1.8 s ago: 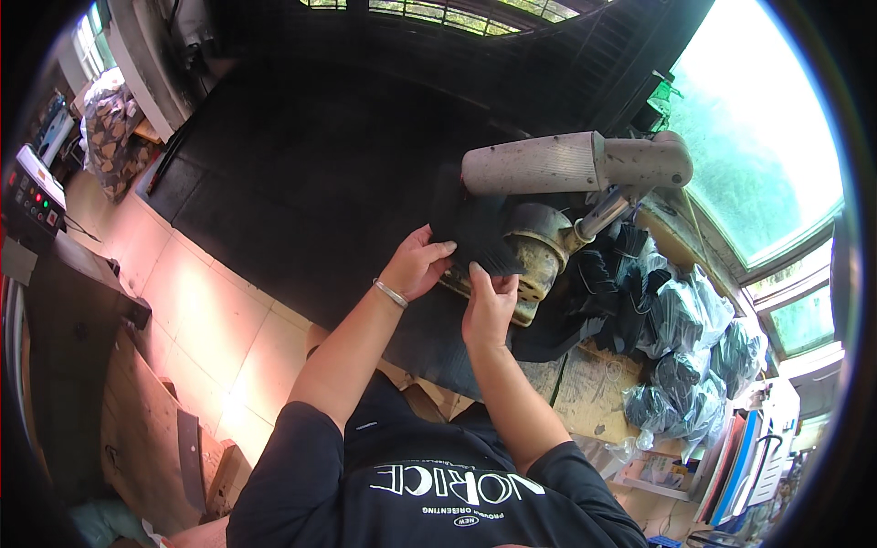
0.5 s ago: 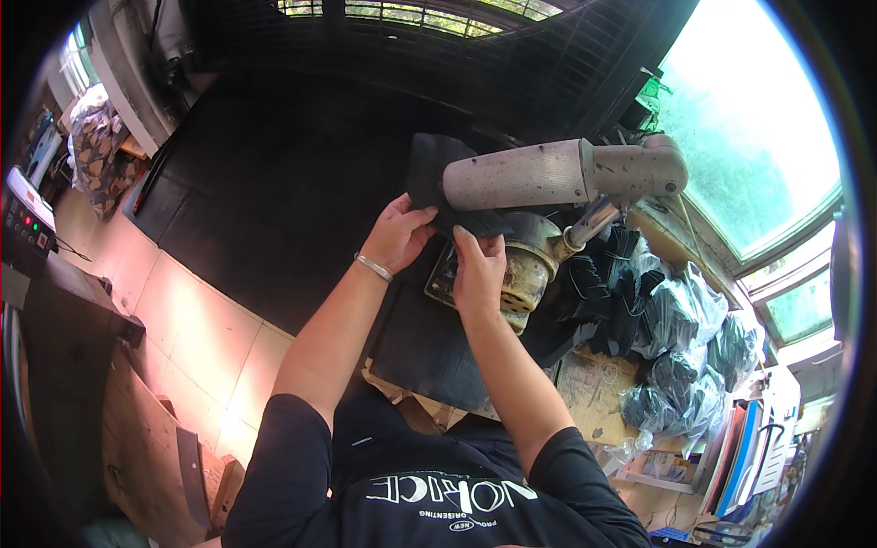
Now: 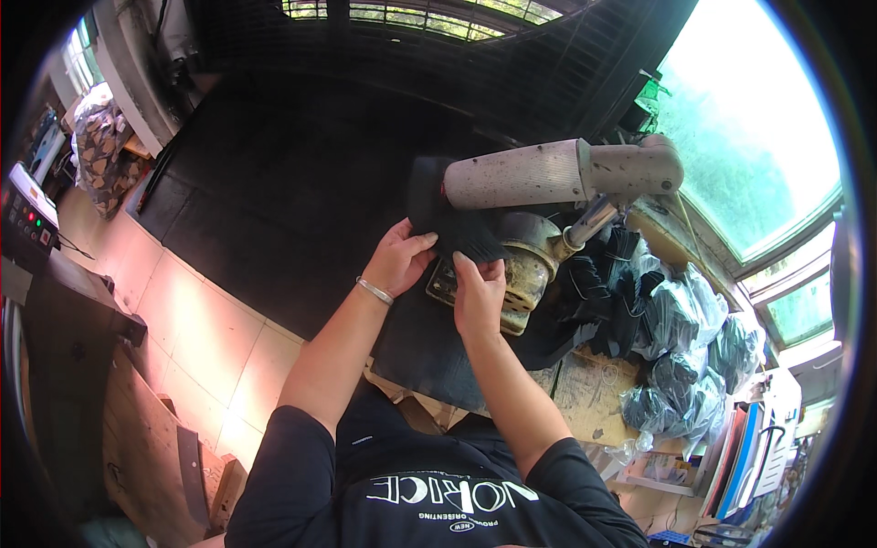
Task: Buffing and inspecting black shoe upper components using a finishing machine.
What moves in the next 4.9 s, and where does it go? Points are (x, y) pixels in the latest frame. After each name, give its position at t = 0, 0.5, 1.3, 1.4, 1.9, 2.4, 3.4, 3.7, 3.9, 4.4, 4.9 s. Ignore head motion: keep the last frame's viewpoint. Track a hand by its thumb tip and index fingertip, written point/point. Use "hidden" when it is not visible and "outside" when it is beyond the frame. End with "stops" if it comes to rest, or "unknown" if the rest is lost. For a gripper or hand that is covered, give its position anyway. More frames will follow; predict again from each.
stack of black shoe upper pieces: (441, 214) (442, 234) (431, 194) (428, 192) (435, 211) (436, 234) (426, 192) (425, 201) (427, 215) (426, 241) (421, 205)
left hand: (432, 235)/(438, 216) (430, 258)/(438, 235) (407, 166)/(427, 159) (407, 162)/(428, 155) (408, 185)/(425, 175) (405, 208)/(420, 197) (401, 162)/(420, 156) (397, 174)/(415, 167) (396, 189)/(410, 180) (392, 218)/(403, 207) (384, 183)/(401, 174)
right hand: (460, 257)/(475, 243) (459, 280)/(475, 264) (463, 229)/(468, 220) (462, 228)/(467, 217) (461, 253)/(469, 237) (460, 275)/(469, 257) (454, 232)/(462, 219) (450, 245)/(460, 229) (447, 258)/(460, 241) (445, 285)/(457, 268) (444, 247)/(454, 231)

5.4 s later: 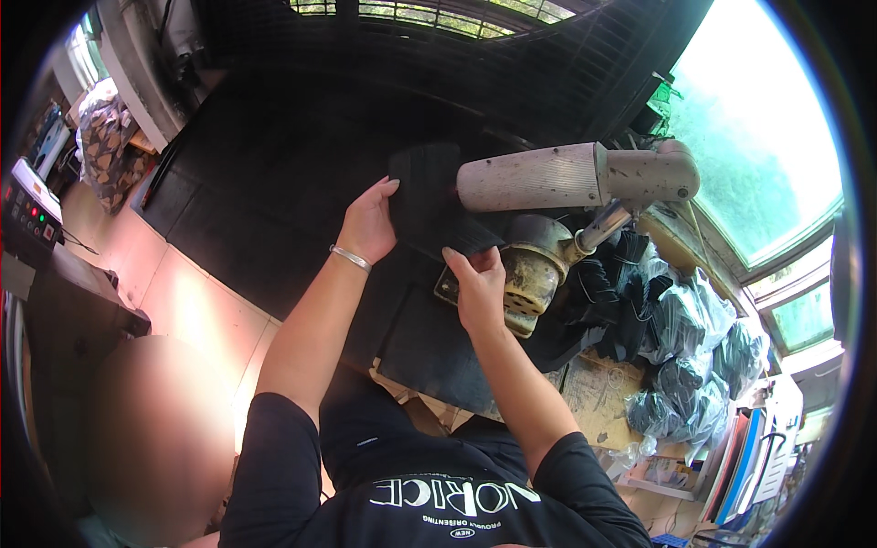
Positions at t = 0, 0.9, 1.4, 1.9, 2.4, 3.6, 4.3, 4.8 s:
stack of black shoe upper pieces: (428, 205) (430, 251) (441, 195) (435, 271) (465, 368) (447, 341) (437, 348) (426, 339)
left hand: (391, 182)/(407, 172) (391, 230)/(402, 217) (423, 210)/(437, 179) (423, 289)/(430, 266) (428, 379)/(472, 339) (444, 359)/(442, 325) (439, 365)/(434, 332) (431, 354)/(415, 328)
right hand: (450, 251)/(463, 238) (448, 297)/(465, 282) (469, 229)/(478, 220) (449, 315)/(463, 290) (463, 388)/(483, 332) (462, 364)/(464, 323) (454, 369)/(462, 328) (447, 359)/(445, 322)

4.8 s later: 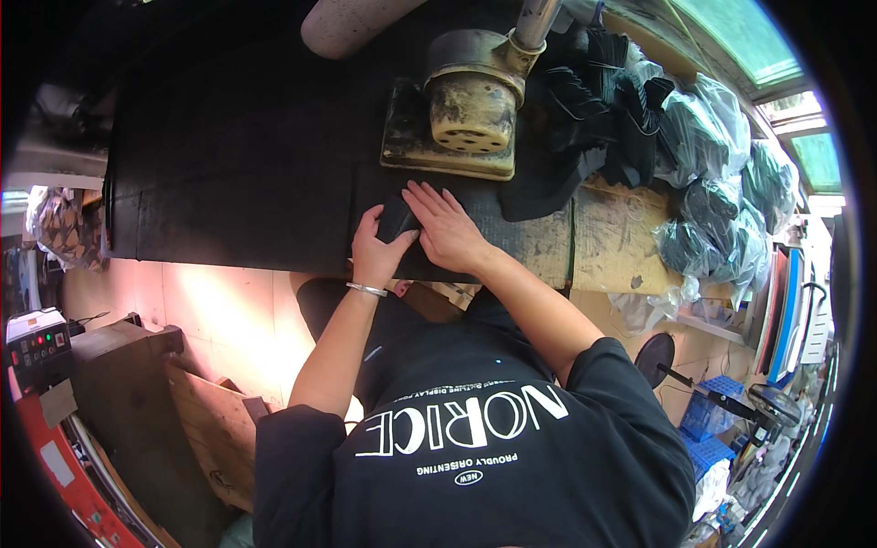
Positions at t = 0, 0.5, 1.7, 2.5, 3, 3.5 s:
stack of black shoe upper pieces: (397, 218) (390, 221) (311, 46) (289, 64) (279, 76) (285, 83)
left hand: (409, 231)/(384, 209) (404, 237)/(391, 217) (334, 69)/(298, 46) (307, 101)/(270, 77) (290, 116)/(258, 94) (295, 128)/(261, 102)
right hand: (428, 231)/(408, 192) (431, 238)/(423, 190) (442, 242)/(427, 225) stops

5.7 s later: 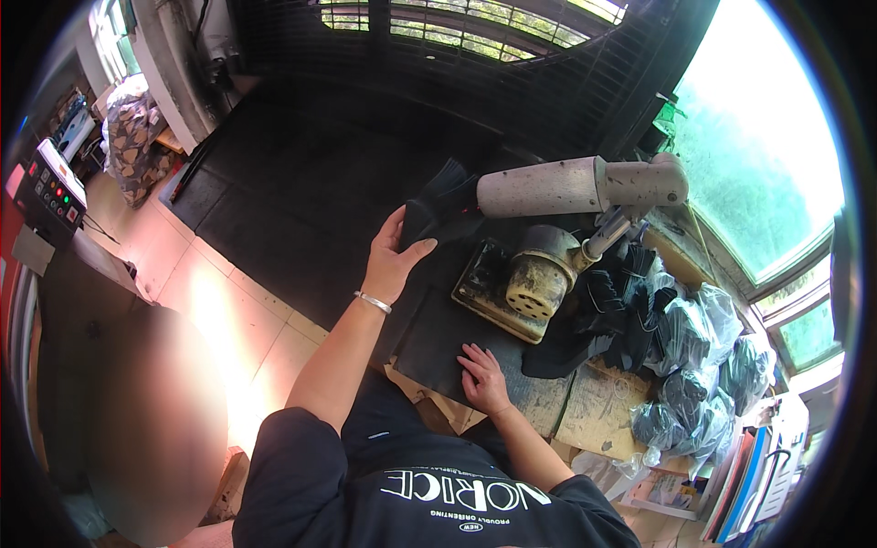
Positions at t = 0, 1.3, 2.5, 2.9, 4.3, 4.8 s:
stack of black shoe upper pieces: (438, 204) (461, 200) (440, 224) (450, 218) (452, 216) (441, 228)
left hand: (433, 245)/(414, 207) (475, 228)/(458, 190) (433, 262)/(413, 222) (447, 251)/(429, 209) (448, 248)/(429, 208) (433, 266)/(415, 222)

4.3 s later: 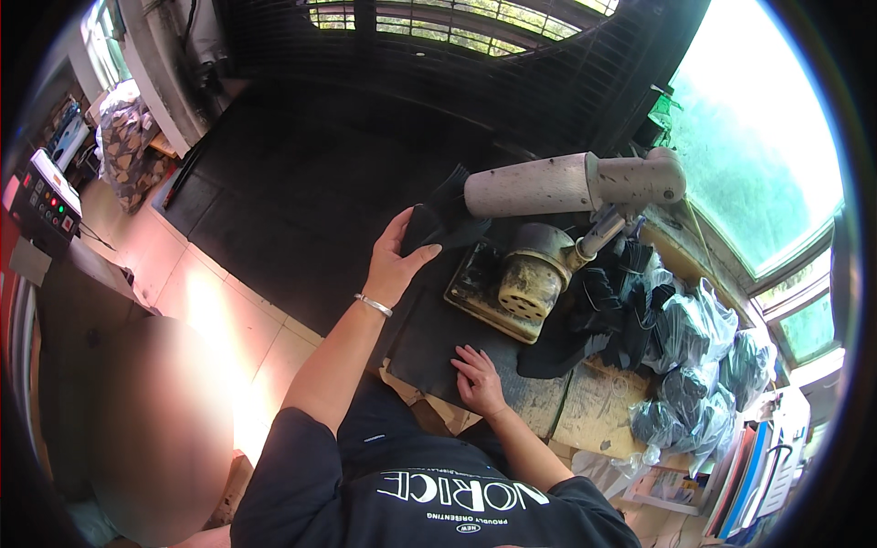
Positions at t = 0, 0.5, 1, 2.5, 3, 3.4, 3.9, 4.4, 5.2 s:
stack of black shoe upper pieces: (441, 216) (430, 229) (446, 223) (442, 234) (447, 232) (462, 225) (460, 228) (448, 237) (434, 249)
left hand: (438, 250)/(418, 209) (422, 268)/(404, 223) (444, 251)/(426, 212) (430, 268)/(414, 226) (441, 261)/(426, 219) (461, 245)/(452, 204) (455, 253)/(446, 211) (439, 267)/(427, 224) (416, 284)/(405, 239)

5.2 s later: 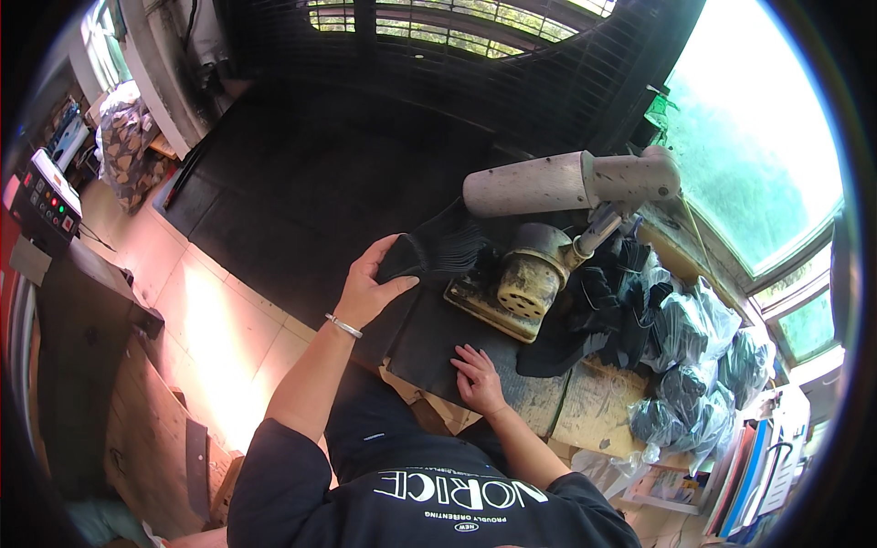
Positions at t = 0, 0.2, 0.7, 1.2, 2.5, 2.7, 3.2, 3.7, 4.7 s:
stack of black shoe upper pieces: (433, 248) (436, 242) (455, 302) (422, 250) (435, 234) (437, 239) (445, 251) (448, 313) (405, 305)
left hand: (415, 283)/(404, 238) (420, 275)/(410, 232) (412, 332)/(412, 293) (382, 270)/(397, 258) (395, 258)/(415, 248) (397, 262)/(417, 252) (400, 276)/(423, 263) (428, 346)/(417, 322) (511, 385)/(524, 339)
right hand: (462, 374)/(454, 362) (461, 375)/(454, 364) (436, 343)/(425, 305) (414, 263)/(410, 249) (422, 259)/(422, 241) (423, 266)/(424, 247) (431, 283)/(433, 260) (441, 334)/(441, 308) (567, 375)/(584, 366)

